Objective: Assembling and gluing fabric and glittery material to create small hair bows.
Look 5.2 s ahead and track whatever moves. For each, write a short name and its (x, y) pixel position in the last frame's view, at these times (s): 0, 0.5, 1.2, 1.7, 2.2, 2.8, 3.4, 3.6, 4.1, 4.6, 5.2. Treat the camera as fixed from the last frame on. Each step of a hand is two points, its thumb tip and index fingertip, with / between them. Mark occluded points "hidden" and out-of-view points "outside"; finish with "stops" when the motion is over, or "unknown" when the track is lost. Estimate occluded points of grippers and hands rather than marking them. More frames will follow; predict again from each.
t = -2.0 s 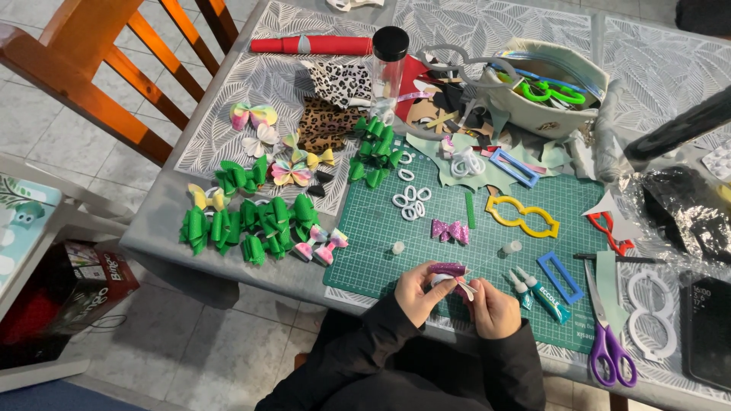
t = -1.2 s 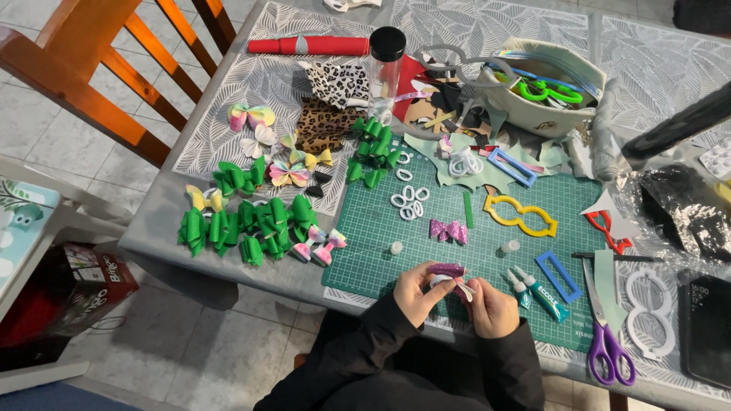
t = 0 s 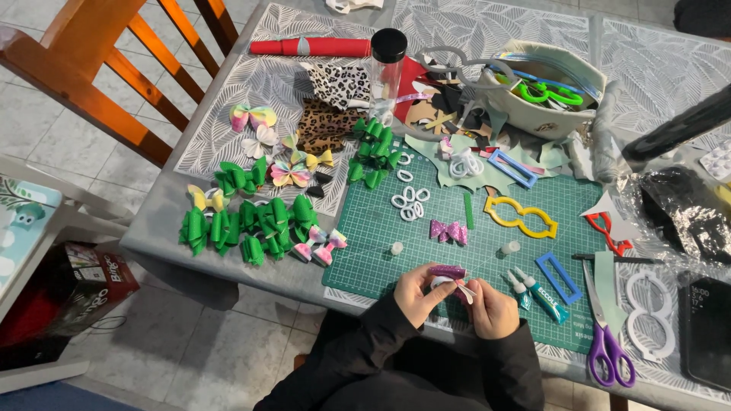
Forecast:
large pink glitter bow: (453, 281) (454, 281) (454, 281) (454, 283) (454, 282) (456, 280) (465, 260) (468, 262) (463, 261) (465, 270) (462, 275)
left hand: (454, 285)/(458, 273) (455, 285)/(459, 274) (454, 286)/(459, 274) (456, 288)/(460, 276) (455, 287)/(460, 277) (457, 287)/(460, 274) (468, 267)/(474, 254) (471, 269)/(475, 256) (463, 270)/(465, 254) (466, 284)/(462, 259) (466, 284)/(466, 268)
right hand: (474, 284)/(467, 295) (474, 285)/(466, 293) (474, 285)/(467, 295) (474, 285)/(466, 293) (472, 285)/(466, 295) (473, 287)/(466, 299) (480, 298)/(466, 303) (479, 288)/(465, 297) (468, 280)/(481, 260) (475, 279)/(488, 270) (478, 298)/(486, 275)

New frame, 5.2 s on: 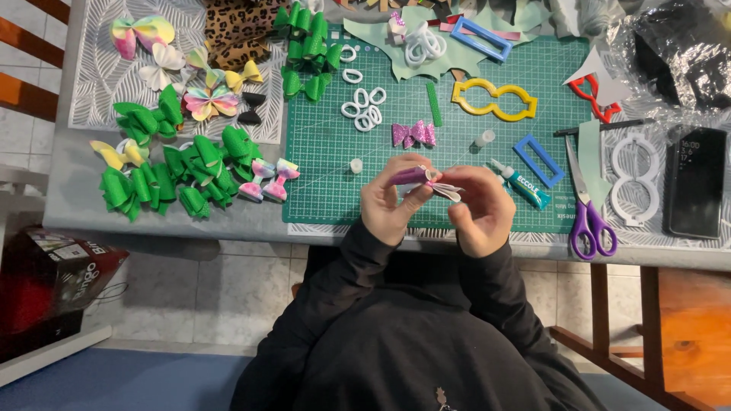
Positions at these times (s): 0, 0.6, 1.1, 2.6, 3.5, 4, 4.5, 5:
large pink glitter bow: (427, 182) (430, 198) (425, 191) (294, 116) (301, 114) stops
small pink glitter bow: (417, 134) (417, 134) (417, 134) (417, 134) (415, 133) (421, 204) stops
left hand: (433, 190)/(432, 172) (439, 208)/(436, 193) (400, 190)/(411, 160) (289, 111)/(279, 97) (386, 226)/(394, 217) (397, 235)/(400, 227) (400, 238)/(403, 231) (435, 232)/(439, 221)
right hand: (449, 203)/(456, 175) (460, 218)/(440, 185) (434, 215)/(477, 175) (452, 199)/(468, 172) (421, 144)/(423, 117) (457, 214)/(463, 185) (499, 197)/(510, 176) (538, 175)/(556, 154)

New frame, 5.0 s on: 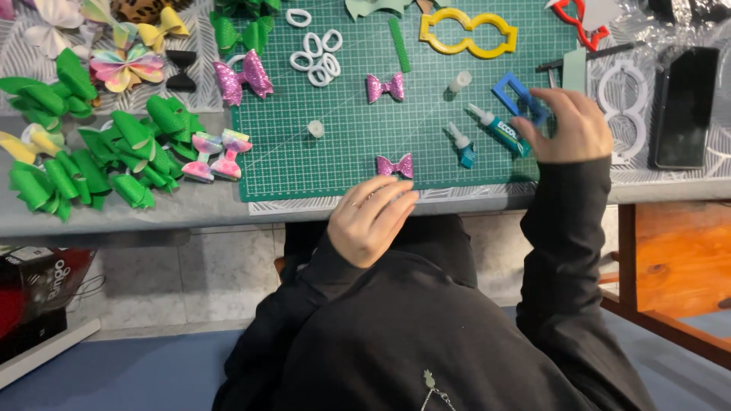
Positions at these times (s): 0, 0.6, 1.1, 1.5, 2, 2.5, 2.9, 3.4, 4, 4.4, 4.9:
blue rectangular cutter: (520, 100) (529, 142) (498, 168) (492, 164) (493, 163) (489, 161) (484, 160) (479, 158) (476, 161) (495, 157) (479, 155)
left hand: (409, 202)/(412, 190) (460, 134)/(464, 127) (453, 147)/(452, 144) (456, 149)/(453, 146) (445, 166)/(457, 144) (442, 171)/(456, 139) (445, 166)/(456, 136) (446, 157)/(457, 135) (451, 156)/(455, 134) (441, 165)/(451, 136) (448, 162)/(454, 138)
right hand: (518, 123)/(537, 98) (529, 153)/(540, 119) (492, 178)/(489, 149) (477, 177)/(479, 150) (475, 176)/(480, 149) (475, 175)/(483, 145) (468, 174)/(481, 146) (463, 171)/(480, 144) (463, 168)/(488, 149) (478, 174)/(484, 141) (465, 169)/(482, 144)

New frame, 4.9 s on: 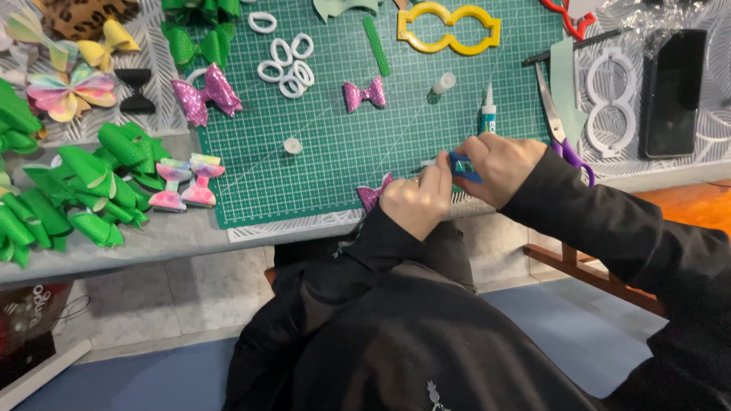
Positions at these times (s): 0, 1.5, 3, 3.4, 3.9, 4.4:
blue rectangular cutter: (468, 168) (517, 94) stops
short rolled-up glue tube: (447, 168) (471, 184) (453, 195) stops
left hand: (436, 175)/(441, 150) (464, 194)/(463, 167) (449, 208)/(463, 186) (450, 210)/(464, 193) (450, 209)/(459, 195) (453, 211)/(465, 186)
right hand: (454, 183)/(470, 155) (482, 185)/(479, 172) (467, 198)/(469, 182) stops

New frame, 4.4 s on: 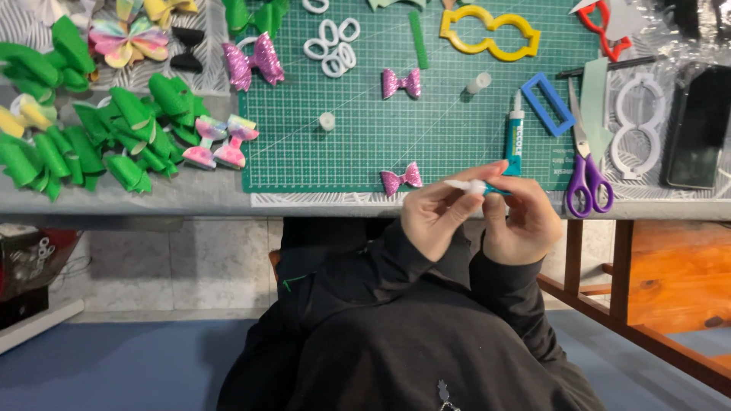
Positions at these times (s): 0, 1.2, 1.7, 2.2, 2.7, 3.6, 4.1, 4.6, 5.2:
short rolled-up glue tube: (479, 186) (440, 160) (430, 159) (430, 159) (426, 159) (452, 178) (464, 192) (465, 197) (459, 189)
left hand: (480, 197)/(494, 175) (433, 216)/(417, 171) (431, 216)/(415, 169) (432, 216)/(417, 169) (433, 214)/(418, 167) (452, 201)/(450, 152) (459, 198)/(478, 147) (464, 202)/(488, 167) (458, 195)/(479, 158)
right hand: (489, 191)/(499, 180) (452, 158)/(459, 160) (440, 157)/(450, 159) (437, 157)/(449, 160) (433, 161)/(441, 153) (473, 177)/(471, 168) (484, 195)/(481, 191) (484, 203)/(486, 194) (479, 190)/(481, 183)

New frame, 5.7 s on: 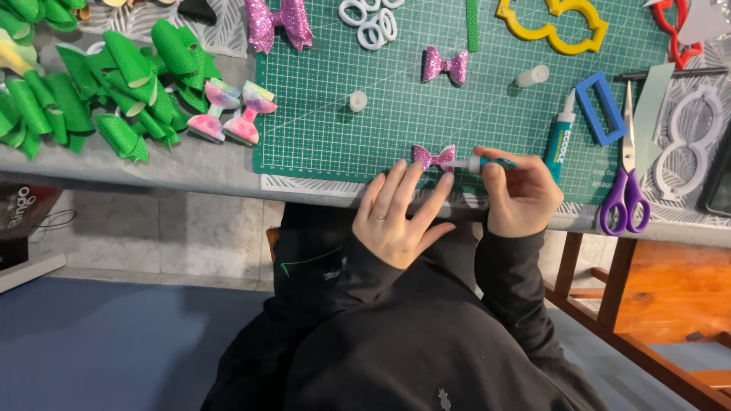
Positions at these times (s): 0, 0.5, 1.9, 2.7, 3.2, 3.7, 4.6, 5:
short rolled-up glue tube: (479, 163) (472, 160) (523, 142) (521, 135) stops
white elastic hair tie: (352, 13) (352, 13) (352, 13) hidden hidden (498, 139) (471, 160) (464, 161)
right hand: (492, 160)/(495, 158) (483, 158)/(487, 157) (540, 137)/(553, 123) (534, 144)/(543, 146) (534, 151)/(545, 150) (495, 147)/(517, 135) (474, 165)/(495, 155) (466, 169)/(505, 152)

